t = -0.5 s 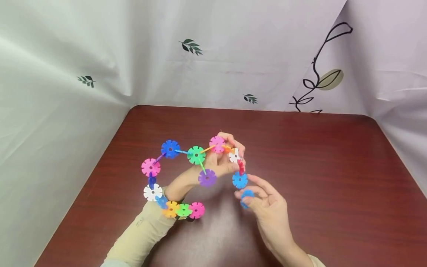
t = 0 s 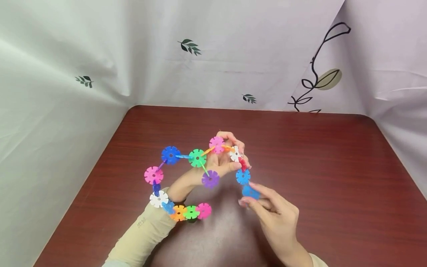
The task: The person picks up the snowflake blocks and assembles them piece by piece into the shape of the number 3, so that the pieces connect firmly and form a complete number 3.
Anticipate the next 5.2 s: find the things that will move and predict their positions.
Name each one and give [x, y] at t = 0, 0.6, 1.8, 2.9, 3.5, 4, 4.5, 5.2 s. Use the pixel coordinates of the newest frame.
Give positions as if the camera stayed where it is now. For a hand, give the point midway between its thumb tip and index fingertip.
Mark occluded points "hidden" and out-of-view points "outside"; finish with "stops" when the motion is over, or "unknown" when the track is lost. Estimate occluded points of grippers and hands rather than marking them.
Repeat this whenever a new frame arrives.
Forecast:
multicolored snowflake block assembly: [197, 158] [199, 161] [203, 166] [202, 194] [183, 178] [171, 181] [179, 181] [203, 185]
light blue snowflake block: [250, 193] [247, 189] [253, 180] [253, 181] [231, 186] [216, 186] [220, 181] [240, 186]
left hand: [237, 155] [239, 155] [243, 152] [242, 167] [227, 168] [214, 165] [217, 163] [235, 172]
right hand: [245, 195] [246, 197] [248, 193] [248, 194] [240, 190] [212, 166] [222, 185] [235, 202]

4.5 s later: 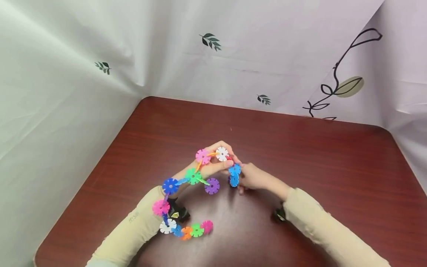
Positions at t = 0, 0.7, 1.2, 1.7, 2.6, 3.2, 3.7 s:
multicolored snowflake block assembly: [193, 177] [214, 183] [216, 185] [218, 187] [242, 191] [251, 191] hidden
light blue snowflake block: [234, 180] [251, 187] [250, 194] [249, 202] [262, 230] [238, 240] hidden
purple snowflake block: hidden [253, 198] [255, 193] [245, 211] [254, 235] [229, 238] hidden
left hand: [232, 162] [247, 172] unknown
right hand: [232, 185] [245, 202] [249, 201] [247, 180] [266, 202] [246, 211] unknown

